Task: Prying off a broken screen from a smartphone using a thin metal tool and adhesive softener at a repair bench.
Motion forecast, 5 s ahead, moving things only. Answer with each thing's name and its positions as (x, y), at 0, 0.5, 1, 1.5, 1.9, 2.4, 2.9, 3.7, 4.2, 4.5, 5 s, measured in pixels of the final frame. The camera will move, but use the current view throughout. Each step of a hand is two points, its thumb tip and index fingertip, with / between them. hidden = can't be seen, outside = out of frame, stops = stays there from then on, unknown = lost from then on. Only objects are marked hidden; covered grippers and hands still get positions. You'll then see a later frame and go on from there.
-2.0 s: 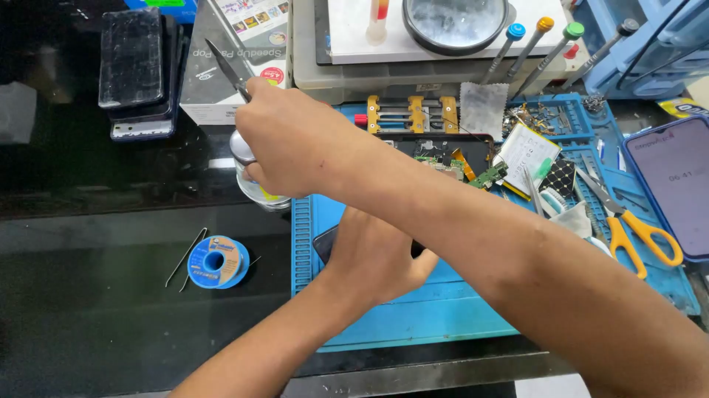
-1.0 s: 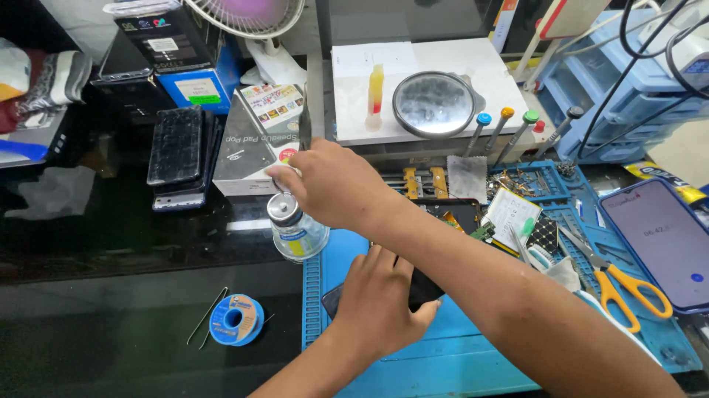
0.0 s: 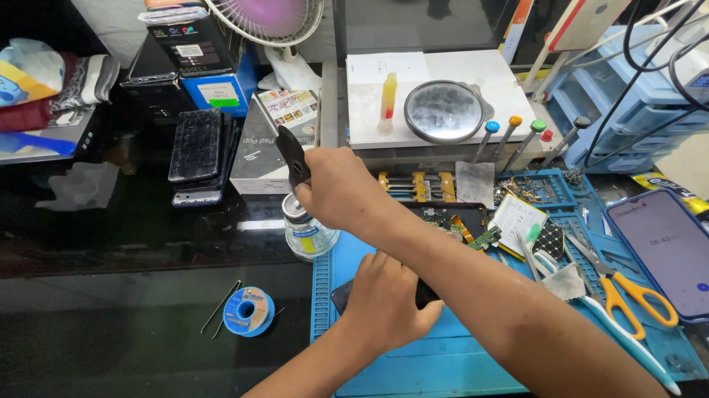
thin metal pry tool: (294, 158) (283, 164) (288, 161) (289, 160) (291, 161) (330, 151) (462, 184) (451, 194) (443, 196) (443, 194) (437, 194)
black smartphone with cracked screen: (392, 285) (389, 287) (389, 286) (390, 285) (390, 285) (399, 273) (397, 261) stops
left hand: (436, 300)/(416, 277) (432, 294)/(440, 249) (434, 299)/(415, 280) (435, 299)/(415, 278) (437, 301)/(415, 272) (439, 294)/(413, 228) (435, 275)/(395, 211) stops
right hand: (306, 184)/(316, 187) (298, 188)/(305, 190) (301, 185)/(309, 191) (304, 186)/(311, 189) (307, 186)/(313, 194) (326, 178)/(345, 188) (445, 212)/(445, 204) (439, 220)/(436, 207) (435, 222)/(459, 236) (435, 220)/(459, 235) (434, 220)/(465, 237)

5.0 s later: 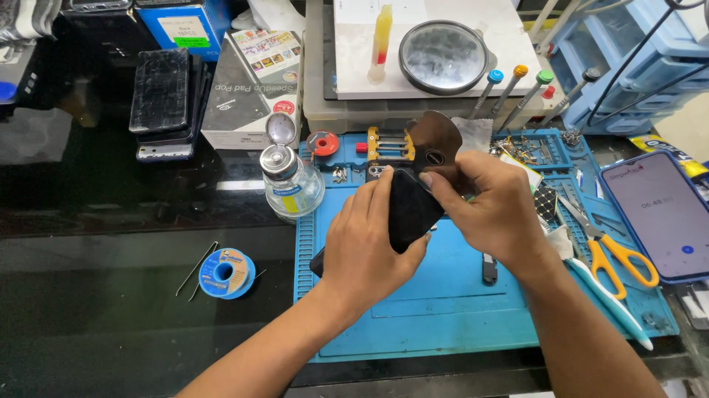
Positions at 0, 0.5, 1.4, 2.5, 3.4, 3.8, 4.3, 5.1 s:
thin metal pry tool: (435, 149) (434, 148) (434, 147) (463, 129) (458, 135) (470, 127) (510, 107) (518, 103)
black smartphone with cracked screen: (387, 223) (387, 224) (388, 223) (401, 197) (406, 201) (411, 201) (423, 198) (431, 206)
left hand: (426, 233)/(389, 169) (426, 233)/(390, 170) (427, 233)/(391, 169) (430, 206)/(412, 139) (435, 207)/(415, 143) (441, 210)/(420, 143) (461, 213)/(423, 147) (475, 209)/(398, 126)
right hand: (431, 177)/(463, 197) (429, 174)/(453, 194) (429, 175)/(439, 185) (453, 155)/(454, 151) (451, 153)/(452, 156) (457, 154)/(454, 151) (482, 144)/(481, 140) (493, 132)/(485, 136)

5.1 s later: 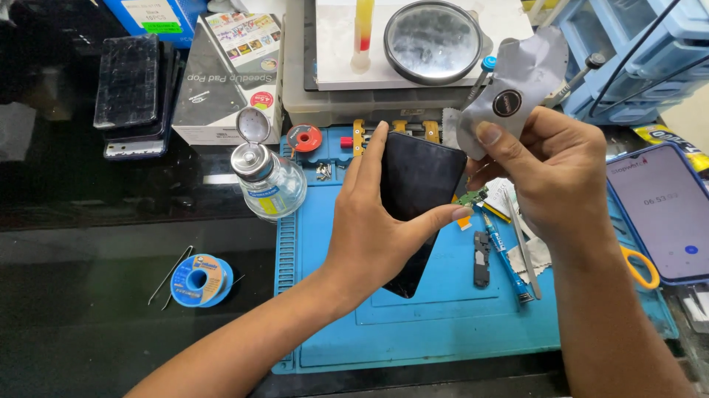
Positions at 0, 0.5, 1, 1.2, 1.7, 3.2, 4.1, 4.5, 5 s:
thin metal pry tool: (511, 95) (509, 95) (484, 79) (303, 96) (238, 101) (466, 121) (444, 129) (438, 131) (442, 139)
black smartphone with cracked screen: (414, 210) (413, 202) (407, 211) (403, 224) (400, 215) stops
left hand: (463, 214)/(379, 122) (447, 202)/(379, 119) (422, 186)/(384, 137) (417, 187)/(388, 145) (419, 176)/(390, 136) (395, 167)/(366, 148) (390, 175)/(367, 155) (390, 180)/(369, 161) (381, 175)/(362, 158)
right hand: (483, 128)/(474, 132) (480, 127)/(474, 126) (449, 117)/(453, 120) (303, 135)/(313, 140) (263, 136)/(259, 134) (437, 144)/(439, 146) (428, 152)/(433, 160) (426, 153)/(429, 167) (422, 162)/(428, 175)

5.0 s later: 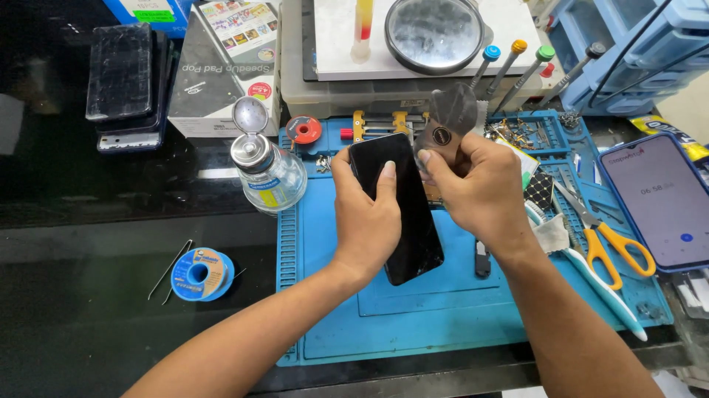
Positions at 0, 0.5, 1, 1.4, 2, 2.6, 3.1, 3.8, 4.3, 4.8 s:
thin metal pry tool: (445, 129) (252, 96) (231, 98) (473, 115) (462, 123) (448, 130) (449, 144) (436, 140) (444, 134) (456, 132)
black smartphone with cracked screen: (399, 208) (409, 224) (407, 220) (411, 213) (411, 213) (409, 217) stops
left hand: (385, 166)/(365, 149) (403, 176)/(382, 151) (407, 184)/(384, 146) (397, 168)/(377, 154) (397, 167)/(376, 154) (399, 179)/(378, 162) (395, 182)/(375, 166) (395, 183)/(375, 168) (395, 182)/(376, 166) (401, 181)/(380, 163)
right hand: (425, 154)/(431, 167) (250, 126)/(299, 132) (252, 131)/(248, 120) (446, 130)/(453, 137) (439, 142)/(446, 143) (435, 153)/(443, 161) (424, 164)/(436, 169) (429, 161)/(436, 168) (426, 154)/(432, 160) (436, 154)/(441, 153)

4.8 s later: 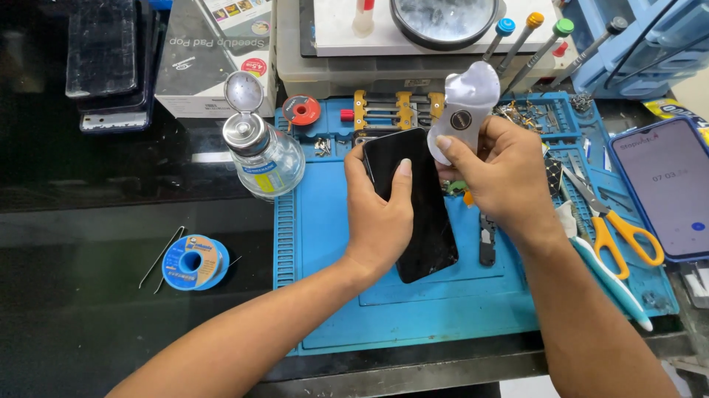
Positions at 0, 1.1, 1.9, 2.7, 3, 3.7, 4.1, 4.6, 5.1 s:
thin metal pry tool: (464, 113) (460, 126) (479, 135) (479, 138) (473, 140) (487, 136) (493, 133) (496, 132) (485, 91)
black smartphone with cracked screen: (412, 205) (412, 205) (428, 206) (431, 210) (432, 213) (432, 209) (430, 206) (419, 193) (419, 205)
left hand: (404, 164)/(382, 145) (399, 166)/(378, 147) (374, 146)/(408, 139) (368, 136)/(440, 127) (373, 137)/(435, 126) (365, 137)/(446, 127) (361, 134)/(440, 117) (418, 149)/(413, 123) (415, 158)/(416, 133)
right hand: (442, 136)/(447, 136) (442, 147)/(447, 153) (450, 162)/(454, 141) (446, 164)/(448, 158) (442, 166)/(443, 159) (451, 164)/(451, 157) (453, 162)/(455, 157) (457, 161)/(457, 154) (446, 125)/(438, 124)

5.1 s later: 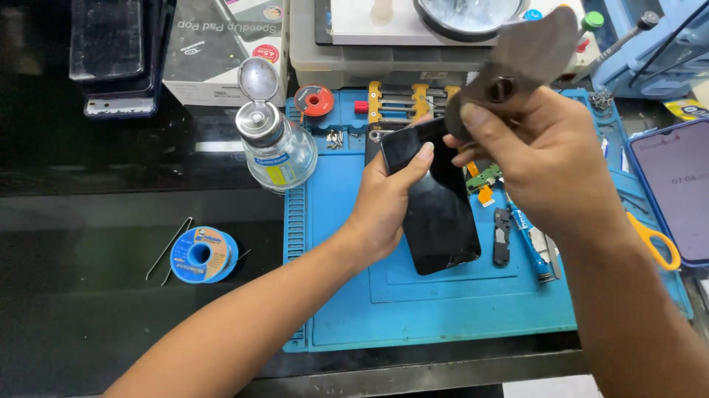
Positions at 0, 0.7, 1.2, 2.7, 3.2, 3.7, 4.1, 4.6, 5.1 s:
thin metal pry tool: (510, 77) (241, 49) (338, 30) (476, 120) (483, 118) (490, 114) (491, 112) (485, 112) (482, 124)
left hand: (429, 147)/(429, 121) (432, 156)/(427, 145) (425, 151)/(427, 145) (433, 151)/(429, 157) (434, 151)/(430, 154) (433, 150)/(430, 150) (434, 150)/(431, 151) (430, 149)/(427, 150) (428, 151)/(426, 155)
right hand: (467, 112)/(457, 111) (282, 87)/(291, 88) (328, 73)/(335, 71) (455, 142)/(458, 152) (460, 144)/(455, 147) (462, 142)/(461, 137) (464, 142)/(461, 134) (452, 140)/(451, 137) (456, 148)/(454, 158)

